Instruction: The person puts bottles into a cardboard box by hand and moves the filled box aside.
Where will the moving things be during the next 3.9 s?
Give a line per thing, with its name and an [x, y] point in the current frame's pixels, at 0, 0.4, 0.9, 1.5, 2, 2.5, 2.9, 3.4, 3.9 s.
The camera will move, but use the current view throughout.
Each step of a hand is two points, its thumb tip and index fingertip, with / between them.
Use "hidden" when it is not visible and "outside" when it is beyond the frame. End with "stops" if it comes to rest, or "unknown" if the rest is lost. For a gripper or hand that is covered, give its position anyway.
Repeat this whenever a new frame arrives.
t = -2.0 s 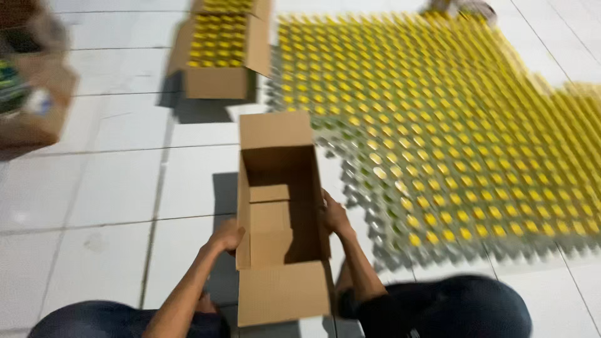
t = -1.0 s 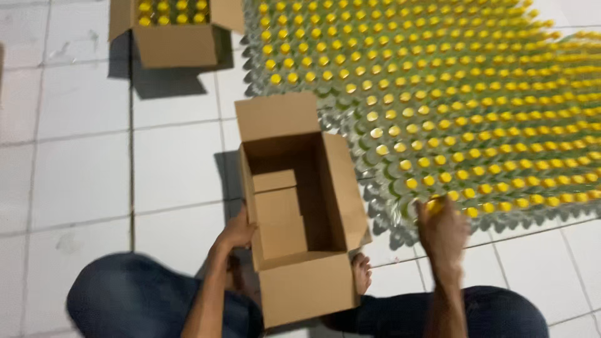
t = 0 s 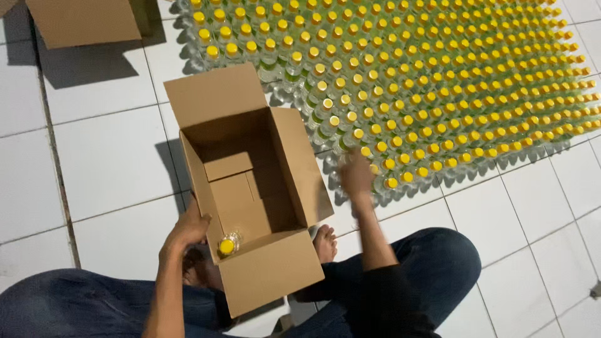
yellow-capped bottle: [226, 246] [226, 246] [226, 246] [226, 246] hidden hidden hidden [248, 233] [245, 233]
yellow-capped bottle: hidden [375, 172] [260, 211] [250, 236] stops
yellow-capped bottle: hidden hidden hidden [391, 184] [389, 183] [392, 168] [267, 229] stops
left hand: [214, 215]/[207, 194] [206, 212]/[199, 198] [206, 211]/[195, 193] [212, 209]/[184, 181] [252, 220]/[256, 214] [255, 229]/[256, 222] [250, 230]/[255, 216] [266, 232]/[266, 222] [270, 232]/[266, 225]
right hand: [344, 164]/[348, 156] [361, 172]/[376, 174] [263, 218]/[264, 208] [266, 221]/[268, 216] [377, 183]/[385, 183] [381, 167]/[395, 161] [267, 224]/[267, 219] [306, 185]/[298, 168] [376, 163]/[384, 161]

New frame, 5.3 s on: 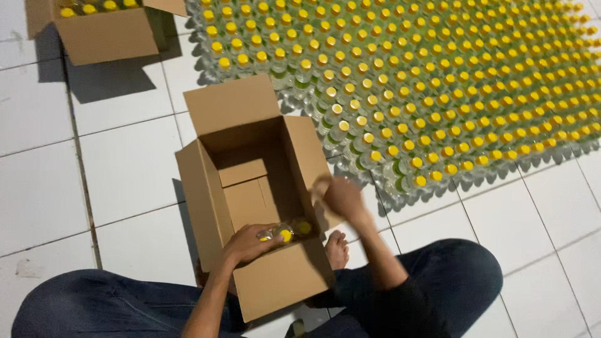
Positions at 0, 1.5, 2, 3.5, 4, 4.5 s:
yellow-capped bottle: hidden hidden [390, 138] [253, 218] stops
left hand: [287, 238]/[278, 229] [205, 210]/[221, 195] [246, 216]/[245, 209] [234, 211]/[240, 207] [235, 215]/[241, 210] [236, 214]/[239, 218]
right hand: [317, 191]/[318, 187] [233, 231]/[229, 219] [378, 143]/[387, 138] [254, 226]/[251, 215] [341, 134]/[345, 132] [359, 148]/[370, 140]

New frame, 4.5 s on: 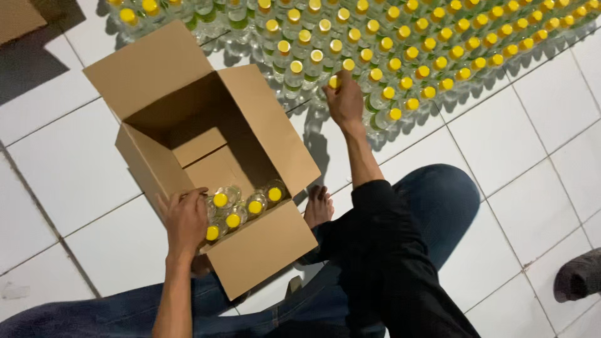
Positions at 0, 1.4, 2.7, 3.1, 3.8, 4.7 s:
yellow-capped bottle: [333, 83] [239, 188] stops
yellow-capped bottle: hidden hidden hidden hidden [310, 66] [184, 193]
left hand: [200, 196]/[206, 198] [212, 196]/[203, 193] [204, 198]/[199, 197] [204, 195]/[199, 194] [208, 200]/[192, 183] [183, 233]/[145, 184]
right hand: [323, 90]/[334, 78] [270, 79]/[279, 60] [259, 168]/[249, 161] [264, 147]/[263, 144] [300, 72]/[311, 62] [187, 204]/[178, 191]

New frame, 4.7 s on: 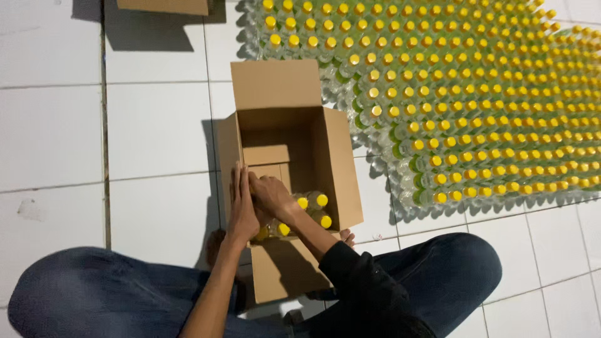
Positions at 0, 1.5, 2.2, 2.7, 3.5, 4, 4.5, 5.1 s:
yellow-capped bottle: hidden [332, 116] [276, 180] stops
yellow-capped bottle: hidden hidden hidden [395, 108] [321, 131] [295, 181] stops
left hand: [246, 219]/[246, 165] [259, 185]/[259, 174] [260, 182]/[260, 173] [264, 186]/[263, 179] [258, 185]/[259, 174] stops
right hand: [253, 196]/[251, 182] [342, 116]/[346, 103] [269, 185]/[274, 169] [384, 109]/[395, 107] [330, 143]/[325, 124] [300, 184]/[298, 179] [381, 133]/[375, 118] [411, 140]/[418, 140]

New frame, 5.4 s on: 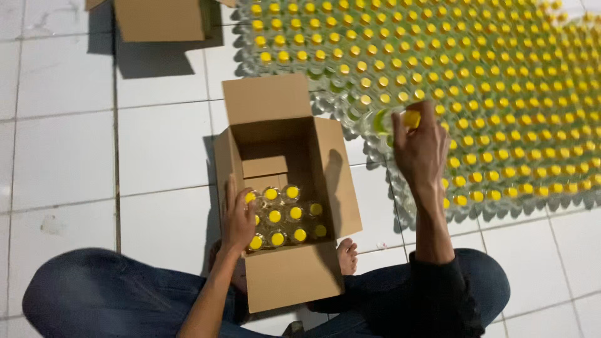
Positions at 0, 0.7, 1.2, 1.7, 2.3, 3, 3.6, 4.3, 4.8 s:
yellow-capped bottle: [399, 120] [309, 191] stops
yellow-capped bottle: hidden [442, 203] [444, 198] [446, 193] [251, 172] [244, 177] stops
yellow-capped bottle: hidden hidden hidden hidden hidden hidden [435, 186] [277, 158] [265, 174]
left hand: [252, 196]/[253, 188] [250, 201]/[250, 191] [256, 197]/[255, 188] [252, 193]/[255, 188] [237, 202]/[234, 175] [244, 194]/[242, 173] [249, 197]/[251, 176] [237, 198]/[242, 177] [236, 197]/[240, 176]
right hand: [389, 115]/[403, 111] [312, 191]/[306, 184] [439, 188]/[451, 196] [432, 196]/[448, 191] [252, 176]/[255, 165] [378, 153]/[387, 147] [426, 187]/[438, 181] [279, 166]/[283, 153] [254, 179]/[265, 162]

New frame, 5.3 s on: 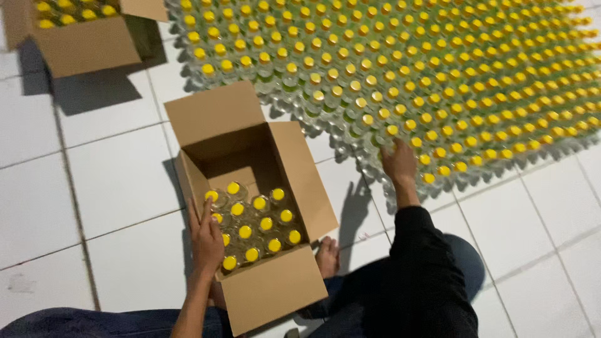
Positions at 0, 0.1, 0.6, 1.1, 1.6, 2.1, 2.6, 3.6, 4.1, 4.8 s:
yellow-capped bottle: hidden [394, 146] [415, 122] [247, 172] [252, 182] stops
yellow-capped bottle: hidden hidden hidden hidden hidden [365, 118] [374, 114] [266, 175] [270, 172] [270, 172]
yellow-capped bottle: hidden hidden hidden hidden hidden [318, 93] [318, 93] [318, 93] [318, 92] [307, 78]
right hand: [382, 147]/[393, 140] [385, 148]/[393, 143] [407, 120]/[420, 120] [249, 175]/[248, 163] [254, 181]/[251, 167] [354, 123]/[364, 114] [365, 114]/[374, 113] [265, 180]/[268, 168] [311, 88]/[319, 80] [292, 77]/[305, 69]

